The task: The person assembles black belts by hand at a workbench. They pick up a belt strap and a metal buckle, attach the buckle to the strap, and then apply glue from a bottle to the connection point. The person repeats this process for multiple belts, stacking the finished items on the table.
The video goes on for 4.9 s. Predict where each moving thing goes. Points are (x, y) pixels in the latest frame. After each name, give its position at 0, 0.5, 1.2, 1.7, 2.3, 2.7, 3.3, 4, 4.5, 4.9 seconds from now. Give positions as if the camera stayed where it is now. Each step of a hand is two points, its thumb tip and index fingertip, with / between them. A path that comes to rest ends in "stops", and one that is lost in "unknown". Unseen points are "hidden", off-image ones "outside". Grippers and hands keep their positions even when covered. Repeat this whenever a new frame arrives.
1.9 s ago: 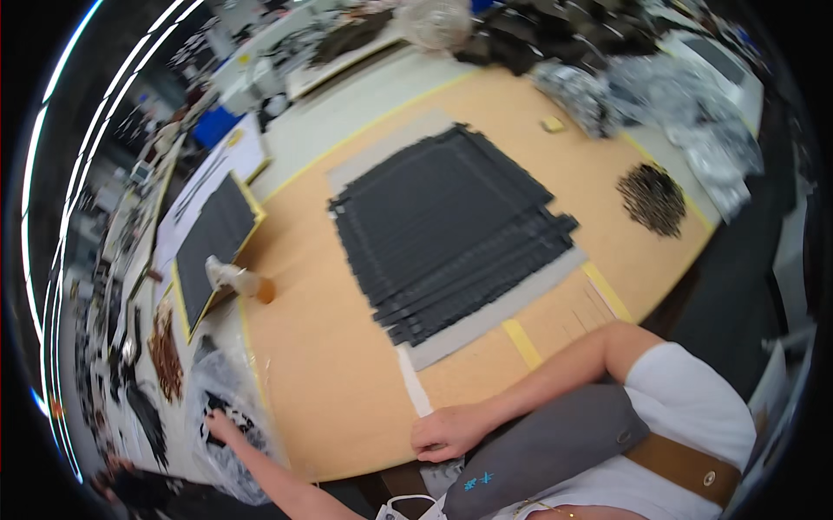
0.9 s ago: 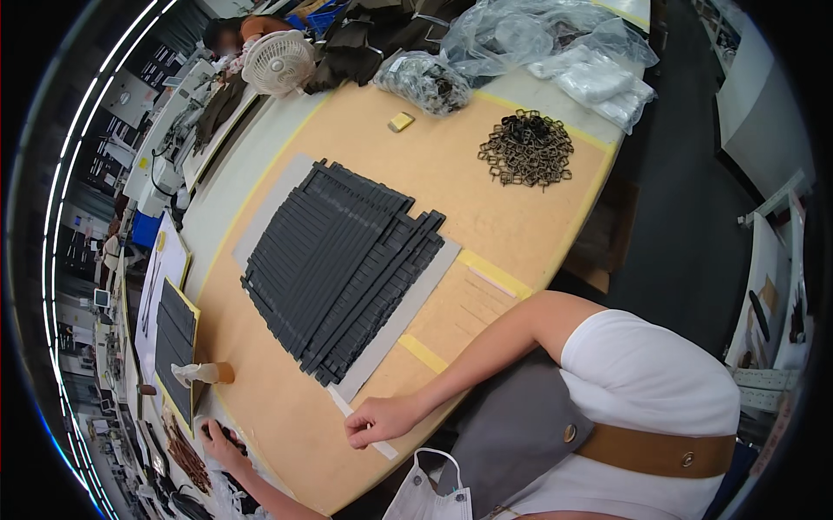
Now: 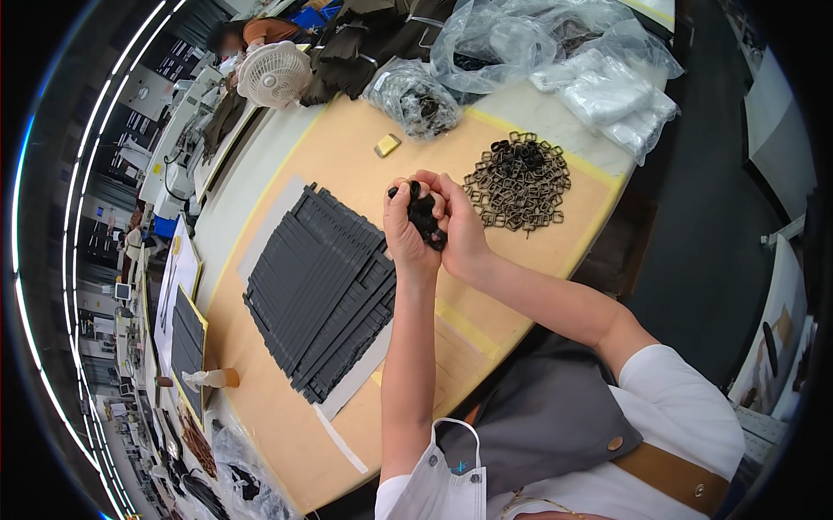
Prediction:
handful of black keeper loops: (424, 218) (451, 208) (452, 211) (439, 185) (474, 171) (488, 158) (481, 168) (494, 169) (501, 171) (484, 173)
left hand: (401, 186)/(407, 191) (429, 184)/(443, 182) (424, 187)/(449, 188) (419, 162)/(437, 163) (454, 141)/(461, 136) (500, 159)/(494, 146) (461, 157)/(442, 146) (476, 153)/(465, 141) (488, 149)/(489, 138) (431, 150)/(455, 141)
right hand: (446, 176)/(419, 177) (471, 172)/(447, 172) (477, 176)/(452, 176) (450, 159)/(439, 160) (441, 125)/(438, 146) (462, 119)/(466, 137) (484, 118)/(479, 128) (486, 135)/(472, 147) (514, 152)/(514, 136) (509, 138)/(503, 132)

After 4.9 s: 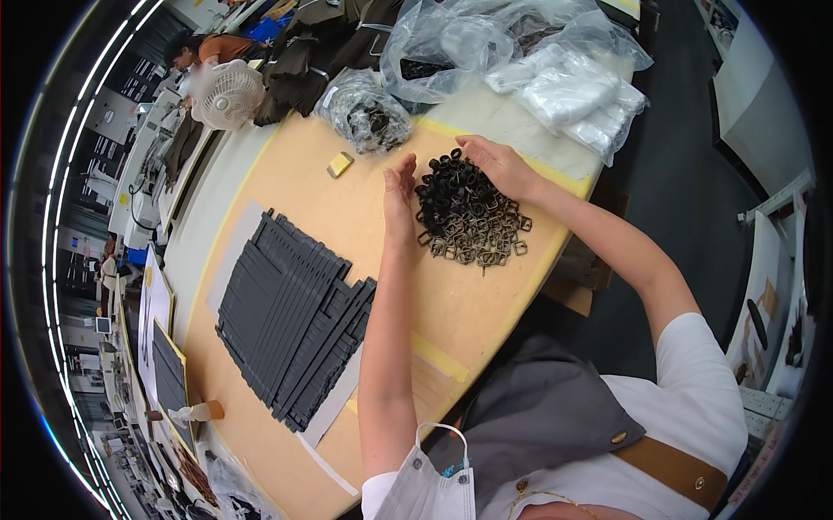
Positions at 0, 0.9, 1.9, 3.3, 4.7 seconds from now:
left hand: (384, 168)/(411, 154) (390, 201)/(410, 180) (425, 243)/(419, 216) (447, 245)/(436, 221) (371, 362)/(367, 356)
right hand: (467, 149)/(461, 141) (496, 142)/(480, 140) (462, 123)/(463, 124) (413, 82)/(402, 64) (416, 203)/(424, 206)

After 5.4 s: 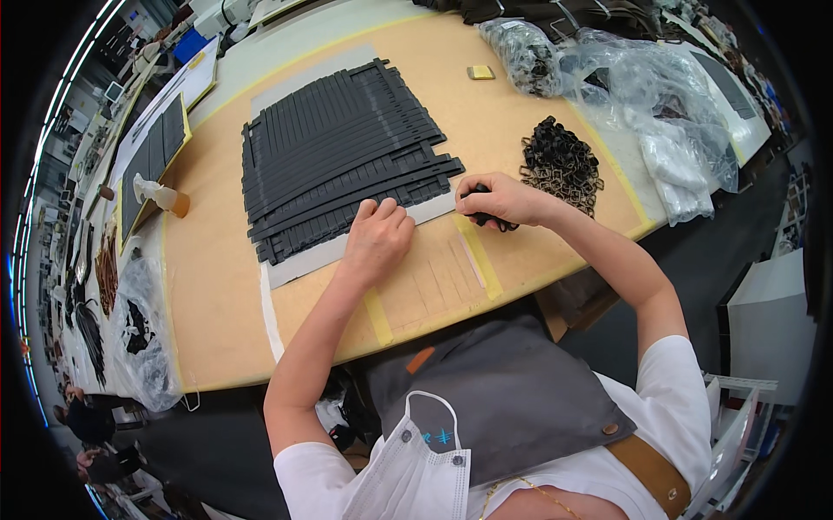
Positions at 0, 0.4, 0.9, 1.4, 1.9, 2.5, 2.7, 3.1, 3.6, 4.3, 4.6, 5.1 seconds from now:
handful of black keeper loops: (484, 208) (488, 183) (536, 157) (549, 149) hidden hidden hidden hidden hidden hidden hidden hidden
black belt strap: hidden hidden hidden hidden hidden (348, 200) (348, 200) (349, 203) (336, 219) (366, 276) (362, 276) (358, 283)
black keeper loop: hidden hidden hidden hidden hidden hidden hidden hidden (490, 209) (487, 208) (487, 205) (460, 225)
black keeper loop: hidden hidden hidden hidden hidden hidden hidden hidden (508, 197) (510, 214) stops
left hand: (403, 230)/(401, 231) (399, 222)/(397, 228) (405, 222)/(402, 226) (404, 230)/(405, 228) (402, 233)/(404, 229) (416, 184)/(411, 174) (414, 185)/(409, 177) (405, 182)/(400, 177) (380, 203)/(382, 187) (440, 257)/(438, 243) (436, 254)/(435, 239) (438, 251)/(432, 236)
right hand: (458, 207)/(464, 209) (470, 184)/(475, 187) (534, 136)/(532, 141) (591, 58)/(591, 65) (594, 68)/(600, 68) (589, 157)/(592, 163) (555, 168)/(558, 164) (527, 168)/(529, 158) (490, 209)/(501, 202) (507, 219)/(507, 201) (484, 216)/(480, 199) (463, 225)/(456, 218)

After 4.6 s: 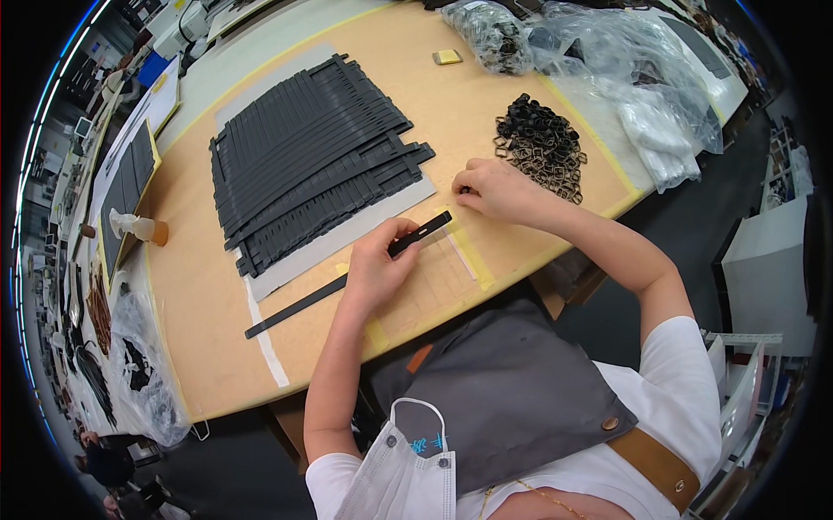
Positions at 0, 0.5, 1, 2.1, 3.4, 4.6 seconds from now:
black belt strap: (345, 279) (341, 287) (356, 283) (350, 284) (357, 288) (356, 299)
black keeper loop: (463, 190) (437, 214) (429, 241) (408, 250) (420, 263) hidden
metal buckle: hidden hidden hidden (504, 173) (475, 250) (443, 268)
left hand: (417, 247)/(414, 232) (418, 244)/(410, 229) (433, 254)/(424, 228) (427, 251)/(419, 237) (437, 268)/(433, 253) (447, 280)/(440, 264)
right hand: (462, 201)/(456, 184) (440, 213)/(432, 207) (438, 232)/(435, 222) (510, 171)/(515, 168) (481, 251)/(481, 247) (447, 268)/(451, 256)

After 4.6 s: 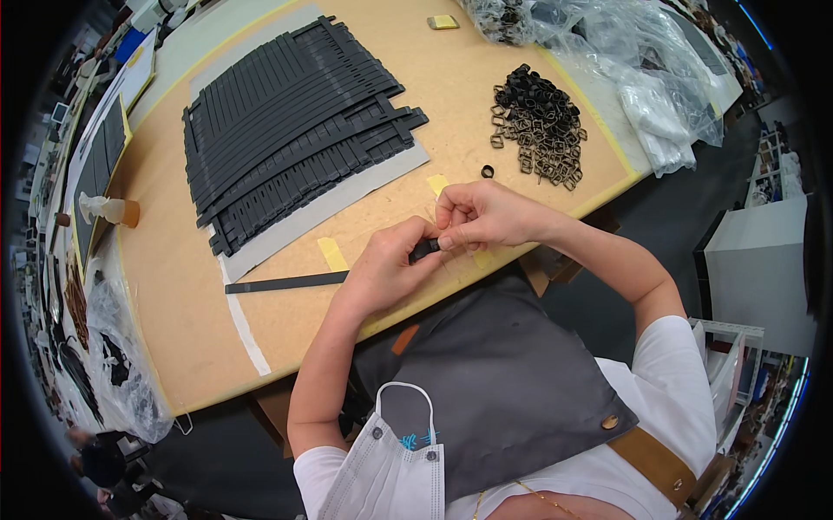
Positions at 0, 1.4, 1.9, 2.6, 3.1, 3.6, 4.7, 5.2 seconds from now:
metal buckle: (437, 243) (440, 238) hidden hidden hidden hidden (453, 233) (455, 214)
left hand: (441, 256)/(434, 239) (437, 249)/(425, 232) (427, 251)/(418, 236) (430, 251)/(421, 237) (431, 251)/(423, 234) (432, 252)/(429, 234) (429, 251)/(424, 246) (430, 242)/(424, 245)
right hand: (442, 243)/(446, 230) (438, 239)/(440, 240) (440, 240)/(442, 239) (439, 241)/(444, 241) (440, 241)/(445, 242) (442, 238)/(444, 241) (449, 240)/(440, 230) (424, 196)/(426, 198)

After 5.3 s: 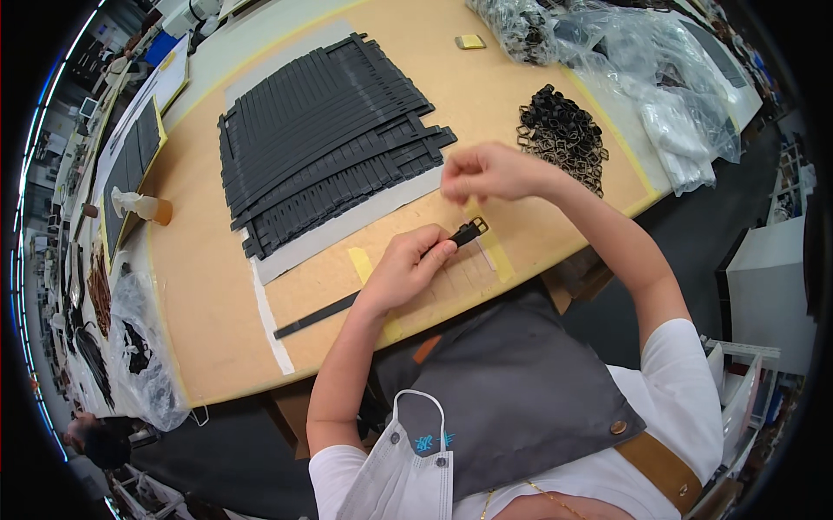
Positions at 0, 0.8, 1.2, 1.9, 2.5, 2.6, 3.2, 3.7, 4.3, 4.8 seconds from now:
black belt strap: (321, 160) (342, 228) (353, 244) (367, 256) (357, 264) stops
black keeper loop: hidden hidden (497, 193) (452, 216) (422, 221) (421, 221) (419, 220) (418, 222) (422, 224) (427, 235)
metal buckle: hidden hidden hidden (527, 162) (527, 162) (527, 162) (527, 162) (516, 177) (506, 188) (474, 220)
left hand: (454, 253)/(449, 252) (424, 217)/(424, 194) (440, 217)/(436, 198) (455, 228)/(452, 197) (438, 224)/(431, 210) (436, 222)/(430, 208) (437, 222)/(431, 206) (439, 222)/(433, 206) (444, 226)/(437, 211) (448, 239)/(443, 224)
right hand: (447, 191)/(449, 193) (465, 194)/(468, 187) (501, 201)/(495, 188) (463, 202)/(457, 199) (535, 141)/(528, 132) (533, 152)/(528, 144) (513, 158)/(522, 157) (519, 181)/(520, 175) (512, 194)/(514, 188) (480, 220)/(481, 216)

